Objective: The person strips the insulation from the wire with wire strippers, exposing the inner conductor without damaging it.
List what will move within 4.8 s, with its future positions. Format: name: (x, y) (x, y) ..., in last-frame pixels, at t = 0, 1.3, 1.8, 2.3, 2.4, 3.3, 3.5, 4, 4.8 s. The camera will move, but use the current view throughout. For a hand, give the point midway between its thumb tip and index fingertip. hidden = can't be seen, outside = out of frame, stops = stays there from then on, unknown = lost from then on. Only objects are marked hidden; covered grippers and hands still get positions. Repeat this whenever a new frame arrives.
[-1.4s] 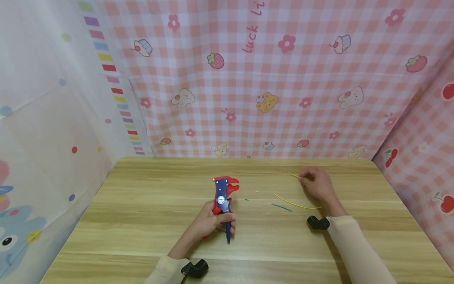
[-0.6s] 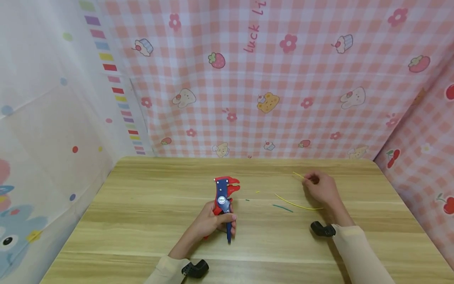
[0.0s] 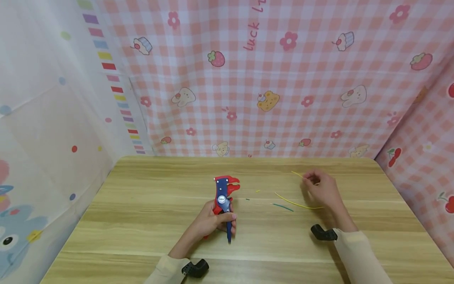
red and blue wire stripper: (223, 202) (223, 201) (223, 201) (222, 202) (224, 202) (229, 204) (230, 205) (231, 206) (233, 208)
short yellow wire: (304, 178) (290, 184) (284, 186) (281, 188) (280, 188) (273, 191) (272, 191) (268, 191) (267, 191)
left hand: (234, 210) (234, 210) (234, 210) (234, 210) (234, 210) (241, 212) (242, 214) (244, 215) (246, 217)
right hand: (300, 177) (287, 184) (279, 186) (276, 187) (275, 188) (268, 190) (267, 190) (264, 191) (262, 192)

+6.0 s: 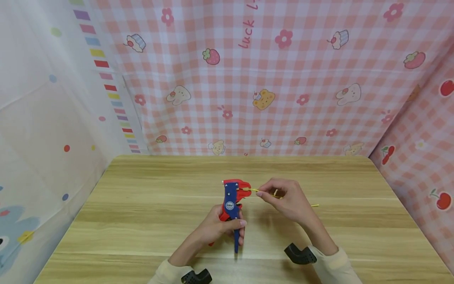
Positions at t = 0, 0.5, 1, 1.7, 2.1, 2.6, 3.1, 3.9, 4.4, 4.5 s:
left hand: (243, 217) (243, 216) (243, 217) (241, 220) (239, 221) (240, 221) (242, 221) (242, 224) (236, 220) (234, 219)

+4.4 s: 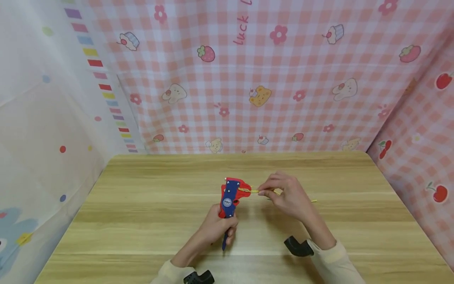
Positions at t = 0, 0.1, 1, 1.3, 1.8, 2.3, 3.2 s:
red and blue wire stripper: (228, 204) (225, 202) (221, 200) (218, 198) (211, 197) (204, 202) (194, 210)
short yellow wire: (260, 191) (264, 191) (279, 179) (285, 178) (290, 180) (292, 185) (285, 187)
left hand: (234, 218) (232, 217) (233, 208) (230, 205) (221, 204) (210, 210) (196, 213)
right hand: (257, 190) (259, 190) (272, 178) (278, 176) (283, 177) (287, 182) (284, 185)

